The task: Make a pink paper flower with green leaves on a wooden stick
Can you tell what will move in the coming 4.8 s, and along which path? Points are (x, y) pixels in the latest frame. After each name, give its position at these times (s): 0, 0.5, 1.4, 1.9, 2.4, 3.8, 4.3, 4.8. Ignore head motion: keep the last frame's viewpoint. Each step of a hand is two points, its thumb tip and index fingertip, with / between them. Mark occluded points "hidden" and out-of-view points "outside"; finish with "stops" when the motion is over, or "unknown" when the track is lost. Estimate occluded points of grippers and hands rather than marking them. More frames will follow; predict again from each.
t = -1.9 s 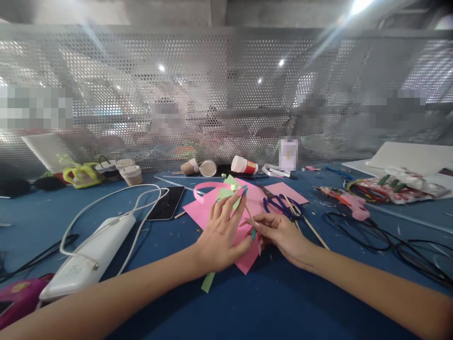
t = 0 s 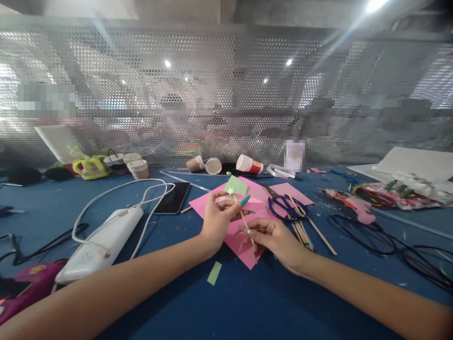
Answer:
pink paper strip: (230, 199) (246, 199) (235, 185) (227, 188) (206, 209) (267, 202) (277, 210) (273, 201)
wooden stick: (245, 223) (245, 224) (240, 214) (245, 213) (248, 211) hidden (256, 207) (255, 212)
left hand: (243, 201)/(226, 195) (244, 201)/(241, 211) (236, 197)/(240, 210) (242, 201)/(247, 195) (235, 210)/(234, 191) (240, 201)/(246, 189) (249, 213)/(244, 186) (252, 218)/(241, 186)
right hand: (244, 230)/(241, 232) (244, 231)/(241, 234) (241, 196)/(240, 221) (245, 199)/(247, 228) (249, 196)/(252, 225) unknown

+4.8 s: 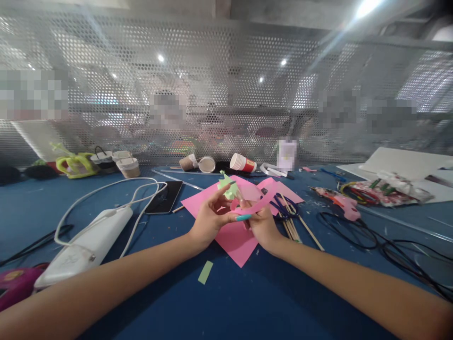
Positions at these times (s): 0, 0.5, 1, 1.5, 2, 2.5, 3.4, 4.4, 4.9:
pink paper strip: (263, 200) (257, 199) (257, 200) (242, 179) (263, 224) (247, 194) (217, 183) (243, 244) (245, 264)
wooden stick: (246, 212) (242, 207) (240, 207) (242, 200) (257, 191) (255, 195) (241, 197) (239, 199) (245, 198)
left hand: (243, 217)/(233, 186) (245, 218)/(239, 204) (245, 217)/(236, 210) (234, 205)/(228, 196) (220, 193)/(219, 183) (250, 236)/(245, 212) (227, 199)/(224, 191) (230, 224)/(236, 207) (234, 231)/(241, 212)
right hand: (239, 199)/(243, 221) (234, 207)/(238, 223) (233, 212)/(237, 228) (242, 192)/(249, 217) (250, 188)/(272, 202) (247, 175)/(259, 197) (241, 193)/(237, 208) (240, 200)/(232, 200) (244, 200)/(243, 198)

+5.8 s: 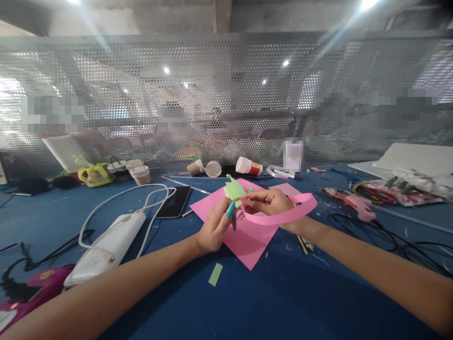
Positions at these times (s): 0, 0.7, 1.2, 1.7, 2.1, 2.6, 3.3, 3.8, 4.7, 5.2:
pink paper strip: (280, 217) (264, 213) (238, 190) (232, 190) (240, 195) (241, 196) (240, 195) (240, 190) (244, 190) (238, 196)
wooden stick: (245, 199) (247, 201) (247, 207) (240, 205) (246, 213) (245, 215) (245, 211) stops
left hand: (230, 211)/(233, 219) (243, 221)/(232, 217) (243, 207)/(245, 215) (234, 200)/(235, 206) (245, 212)/(240, 215) (239, 203)/(237, 211) (243, 206)/(244, 202) (244, 207)/(245, 204) (244, 209)/(240, 209) (239, 201)/(236, 201)
right hand: (245, 203)/(236, 200) (243, 209)/(240, 201) (241, 205)/(243, 214) (233, 223)/(234, 209) (235, 214)/(237, 218) (238, 214)/(243, 220) (237, 215)/(237, 215) (243, 213)/(246, 204) (236, 212)/(256, 188) (246, 198)/(243, 216)

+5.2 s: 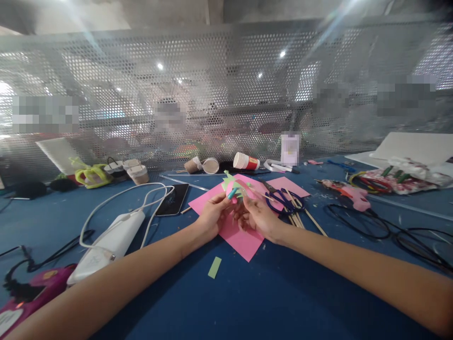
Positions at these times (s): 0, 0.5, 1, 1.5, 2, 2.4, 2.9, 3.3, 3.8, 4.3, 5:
pink paper strip: (234, 192) (228, 190) (225, 187) (232, 192) (232, 190) (240, 201) (242, 199) (244, 196) (245, 194) (227, 189) (237, 195)
wooden stick: (243, 204) (243, 202) (242, 200) (247, 198) (249, 198) (253, 197) (252, 198) (251, 188) (251, 189) (248, 193) (249, 192)
left hand: (235, 197)/(233, 197) (234, 196)/(232, 193) (233, 199)/(230, 192) (235, 201)/(234, 191) (237, 204)/(230, 183) (241, 203)/(244, 205) (238, 201)/(241, 211) (243, 208)/(243, 207) (246, 209)/(240, 219) (228, 183)/(233, 187) (223, 182)/(235, 180)
right hand: (242, 193)/(239, 211) (253, 191)/(249, 202) (249, 201)/(247, 214) (247, 209)/(242, 221) (237, 216)/(240, 204) (236, 211)/(236, 203) (237, 210)/(239, 213) (245, 191)/(250, 196) (246, 189)/(250, 194) (243, 206)/(248, 212) (237, 210)/(252, 208)

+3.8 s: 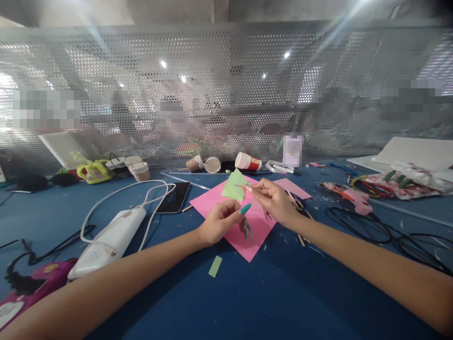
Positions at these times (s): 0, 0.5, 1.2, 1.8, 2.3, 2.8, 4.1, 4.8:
pink paper strip: (247, 194) (230, 188) (240, 195) (243, 197) (247, 199) (248, 201) (241, 200) (244, 203)
left hand: (248, 209)/(242, 219) (230, 182)/(236, 187) (225, 181)/(238, 180) (241, 205)/(237, 214) (245, 212)/(242, 220) (258, 208)/(254, 221) (234, 206)/(239, 197) (242, 221)/(244, 225)
right hand: (249, 189)/(252, 194) (245, 205)/(250, 212) (240, 209)/(254, 209) (246, 189)/(249, 195) (249, 187)/(248, 189) (246, 194)/(251, 187) (246, 195)/(245, 195) (244, 196)/(245, 192)

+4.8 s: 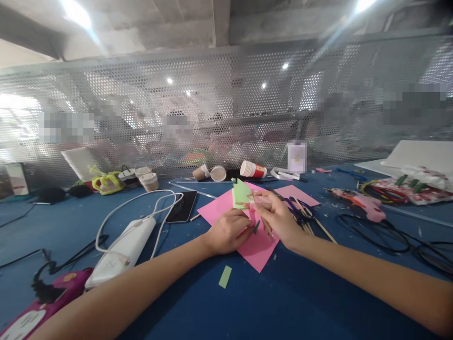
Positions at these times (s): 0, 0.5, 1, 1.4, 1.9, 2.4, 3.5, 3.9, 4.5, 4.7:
pink paper strip: (252, 211) (250, 218) (247, 218) (246, 200) (247, 211) (250, 214) (253, 210) (253, 213) stops
wooden stick: (259, 205) (268, 204) (263, 206) (261, 205) (258, 209) (259, 211) (263, 215) (263, 217) (263, 235) (266, 241)
left hand: (252, 229)/(253, 233) (249, 213)/(253, 222) (240, 205)/(246, 206) (227, 195)/(231, 198) (243, 206)/(238, 205) (246, 211)/(238, 212) (247, 223)/(253, 200) (245, 218)/(254, 208) (248, 213)/(252, 213) (247, 210)/(249, 214)
right hand: (252, 204)/(253, 199) (254, 213)/(253, 212) (253, 214)/(255, 207) (254, 209)/(259, 201) (251, 219)/(254, 206) (250, 221)/(251, 205) (254, 201)/(246, 204) (254, 205)/(251, 207) (245, 217)/(244, 220) (251, 215)/(246, 215)

